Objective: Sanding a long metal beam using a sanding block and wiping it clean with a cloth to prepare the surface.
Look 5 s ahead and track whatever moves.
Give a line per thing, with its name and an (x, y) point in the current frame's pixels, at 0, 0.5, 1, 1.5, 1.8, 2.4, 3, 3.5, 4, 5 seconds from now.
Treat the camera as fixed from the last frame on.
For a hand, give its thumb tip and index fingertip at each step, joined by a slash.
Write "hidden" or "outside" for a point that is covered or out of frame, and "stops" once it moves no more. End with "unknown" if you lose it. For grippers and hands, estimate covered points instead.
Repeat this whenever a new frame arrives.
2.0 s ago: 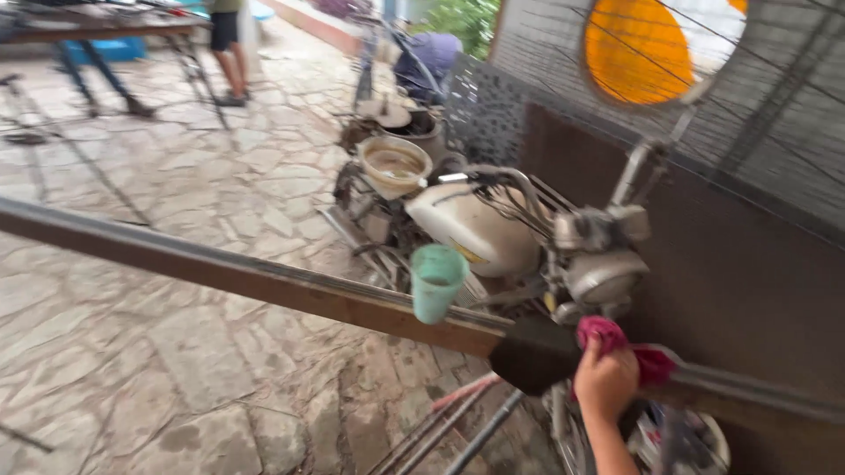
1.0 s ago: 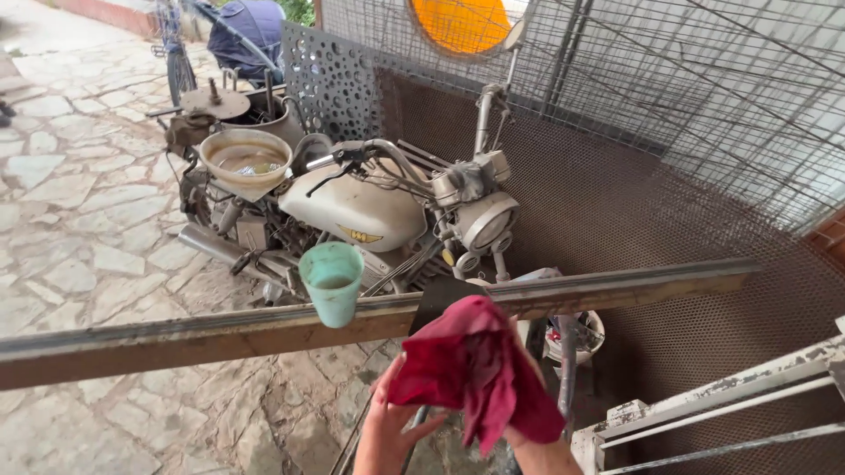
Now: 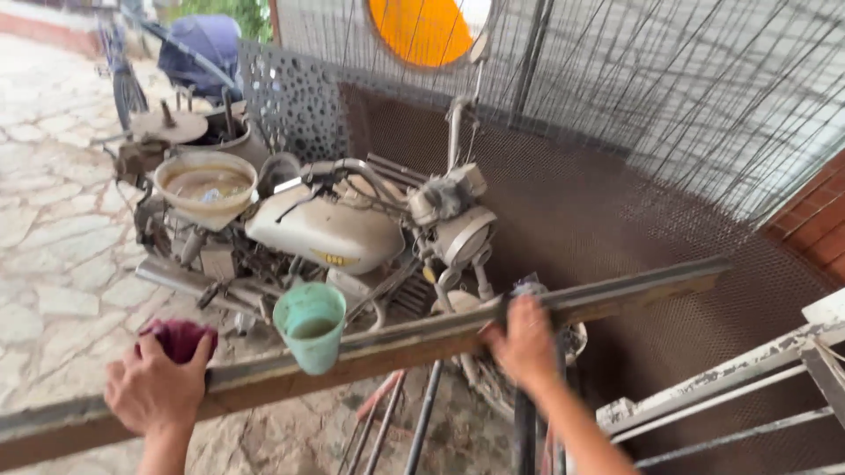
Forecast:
black sanding pad: (523, 321) (535, 314) (526, 311) (531, 312) (471, 332) (545, 303) (539, 306) (545, 317) (531, 319) (504, 312)
right hand: (469, 332)/(501, 305) (475, 331)/(507, 291) (463, 323)/(499, 288) (476, 320)/(515, 287) (430, 356)/(459, 303) (488, 312)/(522, 278) (485, 338)/(516, 292) (496, 336)/(525, 295) (494, 332)/(521, 293) (473, 284)/(513, 281)

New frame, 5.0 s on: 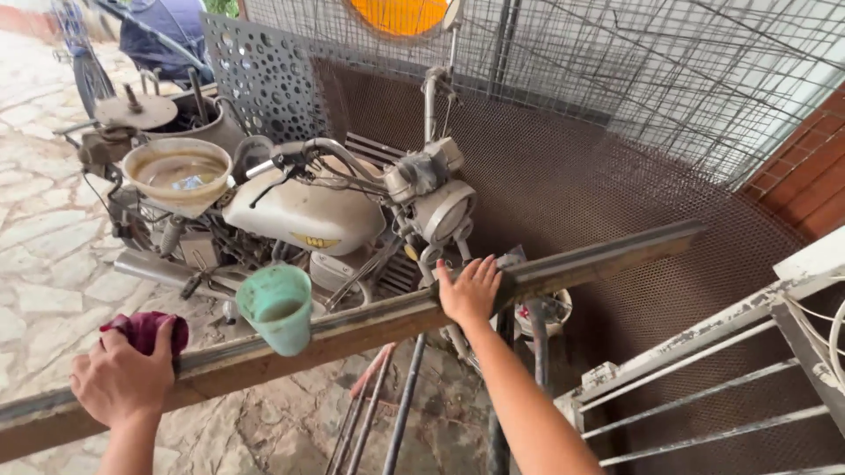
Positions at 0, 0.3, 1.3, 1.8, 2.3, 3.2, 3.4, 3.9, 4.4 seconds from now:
black sanding pad: (478, 290) (477, 291) (519, 298) (500, 304) (515, 301) (470, 308) (525, 295) (480, 307) (411, 326)
right hand: (445, 263)/(487, 259) (446, 308)/(443, 275) (460, 314)/(487, 270) (477, 322)/(481, 281) (467, 324)/(496, 273) (431, 334)/(446, 283) (478, 302)/(505, 268) (432, 327)/(457, 290) (374, 357)/(392, 296)

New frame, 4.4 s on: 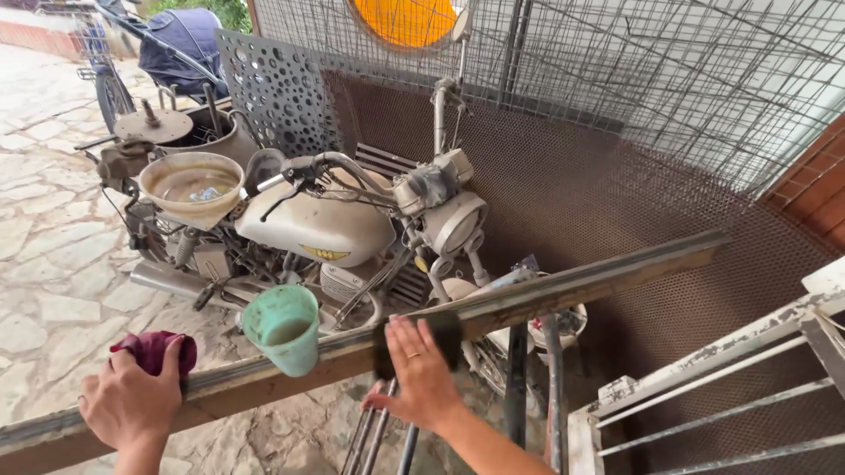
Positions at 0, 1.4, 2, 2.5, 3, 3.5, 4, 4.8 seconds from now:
black sanding pad: (419, 343) (510, 312) (502, 321) (454, 331) (517, 306) (486, 328) (483, 320) (488, 321)
right hand: (380, 376)/(399, 311) (451, 338)/(480, 290) (468, 357)/(484, 297) (410, 363)/(432, 302) (465, 331)/(493, 284) (446, 360)/(469, 297) (422, 346)/(459, 298) (426, 337)/(467, 291)

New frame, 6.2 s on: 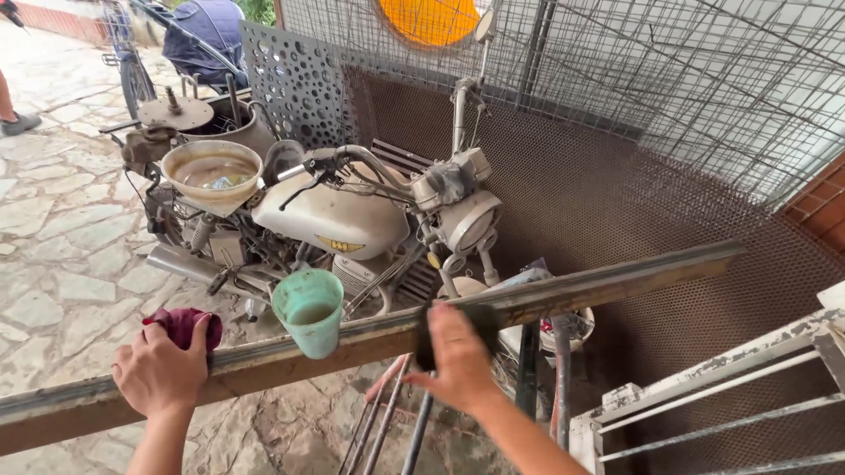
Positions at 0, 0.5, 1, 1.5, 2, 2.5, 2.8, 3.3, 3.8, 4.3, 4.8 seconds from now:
black sanding pad: (458, 335) (514, 316) (505, 306) (529, 311) (567, 301) (532, 298) (538, 299) (508, 304) (494, 323) (543, 300) (555, 293)
right hand: (408, 370)/(435, 303) (449, 338)/(482, 285) (454, 324)/(480, 295) (483, 336)/(509, 285) (512, 310)/(540, 270) (480, 308)/(503, 278) (484, 314)/(511, 271) (464, 318)/(490, 274) (444, 345)/(468, 287) (487, 316)/(515, 272) (505, 293)/(532, 271)

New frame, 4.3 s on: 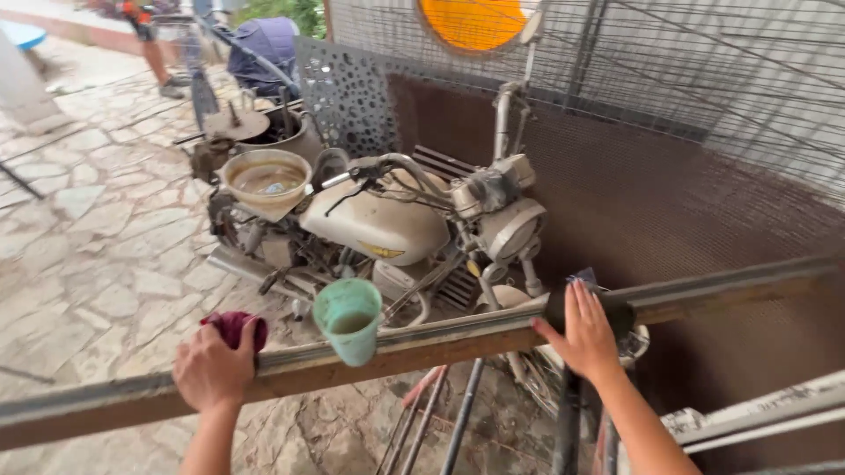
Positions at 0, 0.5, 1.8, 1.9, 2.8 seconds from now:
black sanding pad: (586, 314) (598, 307) (492, 325) (478, 340) (455, 338)
right hand: (524, 328)/(556, 283) (544, 305)/(575, 283) (443, 349)/(469, 298) (427, 375)/(452, 308) (401, 377)/(430, 307)

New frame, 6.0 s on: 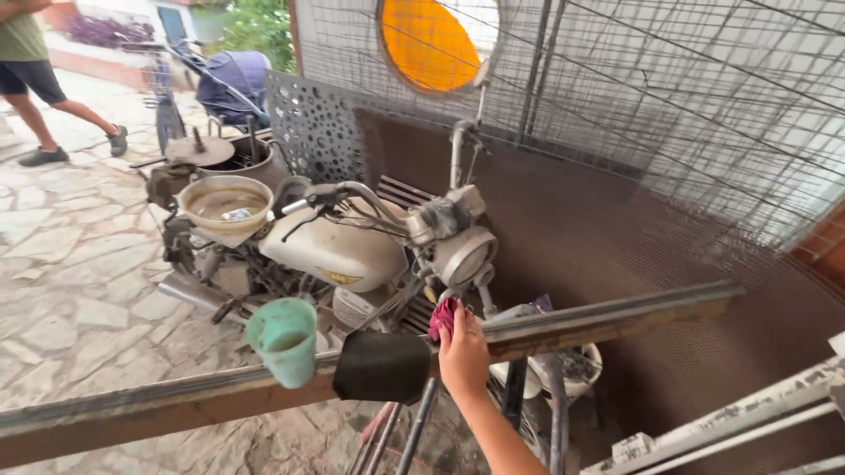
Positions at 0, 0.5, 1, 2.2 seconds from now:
red cloth: (445, 318) (474, 336) (406, 438) outside
right hand: (441, 327)/(457, 304) (494, 306)/(482, 308) (446, 397)/(410, 394) outside

